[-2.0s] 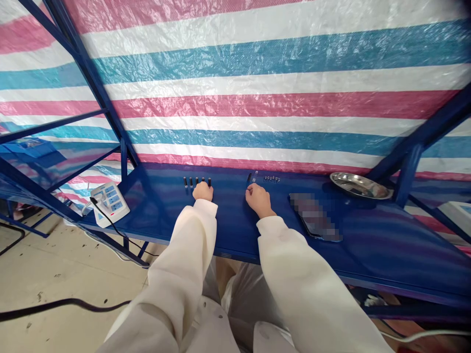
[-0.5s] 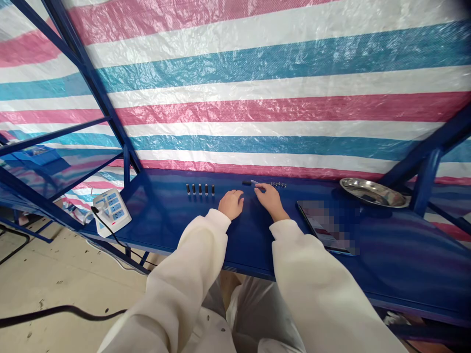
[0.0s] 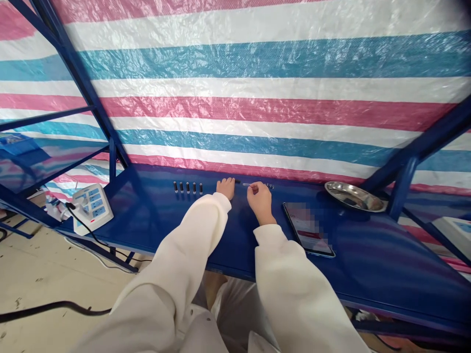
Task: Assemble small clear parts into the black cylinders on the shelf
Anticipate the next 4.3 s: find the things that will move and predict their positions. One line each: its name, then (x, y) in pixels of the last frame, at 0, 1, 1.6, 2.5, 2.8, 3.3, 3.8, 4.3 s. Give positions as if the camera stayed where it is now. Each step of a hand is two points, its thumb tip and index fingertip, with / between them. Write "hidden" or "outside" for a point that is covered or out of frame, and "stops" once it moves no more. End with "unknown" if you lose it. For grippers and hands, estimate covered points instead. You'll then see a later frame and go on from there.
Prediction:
small black cylinder: (237, 181) hidden (221, 193) (224, 192) (225, 194) (226, 197) (217, 193) (210, 188)
small clear tube part: (248, 184) (246, 182) (237, 187) (235, 191) (229, 193) hidden hidden hidden
left hand: (230, 187)/(235, 180) (231, 195)/(232, 193) (220, 195)/(224, 193) (223, 190)/(224, 189) (226, 193)/(226, 192) (226, 194)/(226, 196) (220, 190)/(219, 191) (188, 182)/(195, 183)
right hand: (250, 189)/(249, 188) (250, 183)/(250, 186) (245, 183)/(247, 190) (239, 187)/(242, 195) (230, 193)/(235, 198) (230, 203)/(232, 198) (222, 198)/(220, 196) (211, 193)/(213, 193)

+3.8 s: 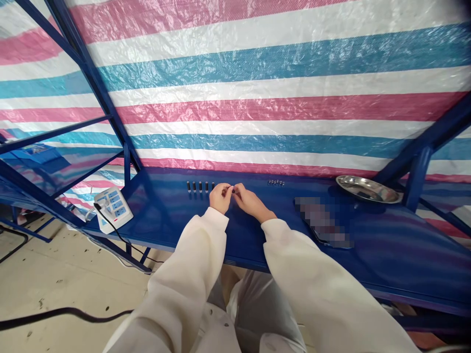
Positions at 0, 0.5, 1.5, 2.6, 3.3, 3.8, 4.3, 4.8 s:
small black cylinder: (232, 189) (223, 186) (220, 187) (220, 186) (220, 186) (220, 186) (224, 188) (228, 191)
left hand: (233, 187)/(232, 188) (202, 180)/(208, 181) (204, 180)/(211, 183) (238, 204)/(241, 201) (238, 203)/(240, 201) (234, 198)/(238, 195) (225, 188)/(219, 176) (227, 189)/(229, 188)
right hand: (234, 195)/(233, 193) (223, 192)/(224, 191) (221, 193)/(222, 194) (245, 202)/(242, 195) stops

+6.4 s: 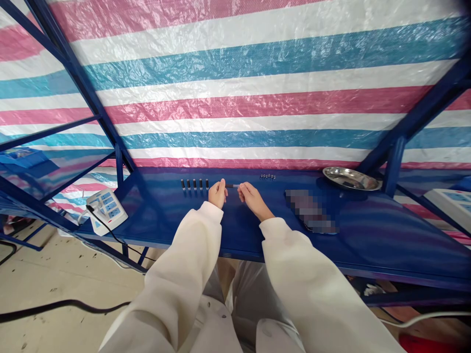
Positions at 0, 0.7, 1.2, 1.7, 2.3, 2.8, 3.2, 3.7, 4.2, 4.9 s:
small black cylinder: (229, 185) (223, 184) (230, 191) (248, 177) stops
small clear tube part: (235, 185) (237, 183) (234, 192) (243, 182) (250, 174) stops
small black cylinder: (207, 183) (207, 183) (207, 183) (207, 183) (207, 183) (207, 183) (207, 183) (207, 183) (214, 185) (233, 188)
left hand: (224, 178)/(225, 192) (230, 181)/(225, 185) (228, 184)/(230, 189) (229, 189)/(231, 192) (232, 191)/(235, 194) (231, 190)/(233, 188) (220, 185)/(204, 174) (220, 187)/(201, 177) (222, 185)/(218, 182) (233, 184)/(230, 185)
right hand: (240, 183)/(240, 192) (238, 191)/(237, 191) (233, 196)/(237, 199) (247, 181)/(248, 182) (246, 180)/(247, 181) (250, 181)/(250, 181) (249, 184)/(252, 179) (234, 187)/(235, 193) (232, 194)/(233, 200) (239, 183)/(239, 195)

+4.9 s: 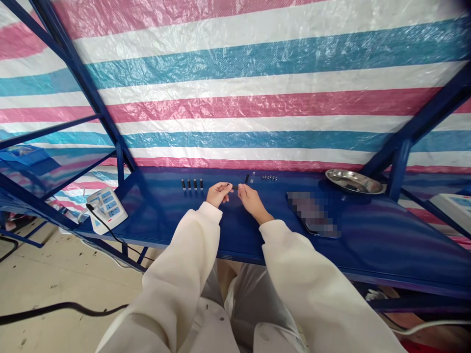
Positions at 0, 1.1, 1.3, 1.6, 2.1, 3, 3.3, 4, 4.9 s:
small black cylinder: (233, 189) (228, 186) (226, 188) (226, 188) (232, 188) (249, 179) stops
small clear tube part: hidden (235, 186) (234, 189) (233, 191) (235, 191) hidden hidden (252, 178) (251, 180)
left hand: (234, 185)/(231, 186) (226, 179)/(224, 186) (227, 179)/(224, 185) (227, 180)/(224, 185) (235, 186)/(230, 188) (229, 185)/(227, 187) (229, 185)/(228, 188) (231, 187)/(230, 188) (216, 185)/(196, 174)
right hand: (240, 184)/(240, 196) (238, 189)/(237, 189) (236, 192)/(234, 191) (237, 196)/(235, 196) (236, 194)/(234, 194) (250, 183)/(250, 185) (248, 184)/(249, 185) (252, 186)/(252, 187) (252, 186)/(257, 185)

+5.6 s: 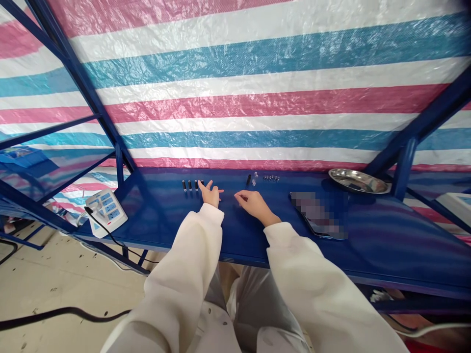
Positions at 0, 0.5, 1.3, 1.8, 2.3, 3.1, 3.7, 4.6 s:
small black cylinder: (202, 185) (216, 185) (237, 188) (240, 188) (240, 190) (234, 189) (231, 183) (235, 191)
left hand: (217, 187)/(198, 178) (224, 184)/(221, 183) (238, 187)/(233, 186) (239, 190)/(235, 187) (238, 187)/(234, 191) (230, 180)/(229, 194) (236, 185)/(233, 183) (237, 187)/(234, 191)
right hand: (236, 196)/(234, 200) (236, 196)/(233, 198) (239, 191)/(236, 191) (248, 184)/(247, 192) (246, 185)/(247, 196) (241, 187)/(241, 191) (240, 191)/(238, 188) (236, 195)/(237, 195)

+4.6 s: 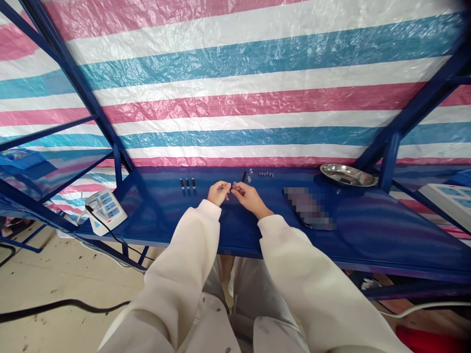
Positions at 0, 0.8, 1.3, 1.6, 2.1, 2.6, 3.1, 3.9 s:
small black cylinder: (231, 187) (249, 179) (245, 180) stops
small clear tube part: (234, 184) hidden hidden hidden (249, 179) stops
left hand: (233, 184)/(230, 188) (231, 183)/(228, 187) (227, 180)/(226, 184) (227, 181)/(226, 185) (228, 181)/(226, 185) (224, 182)/(220, 176) (210, 182)/(188, 174) (210, 181)/(193, 174)
right hand: (232, 191)/(233, 191) (248, 184)/(249, 185) (245, 184)/(246, 186) (244, 184)/(245, 186) (249, 185)/(249, 185) (248, 185)/(250, 185) (248, 184)/(250, 189) (245, 184)/(247, 194)

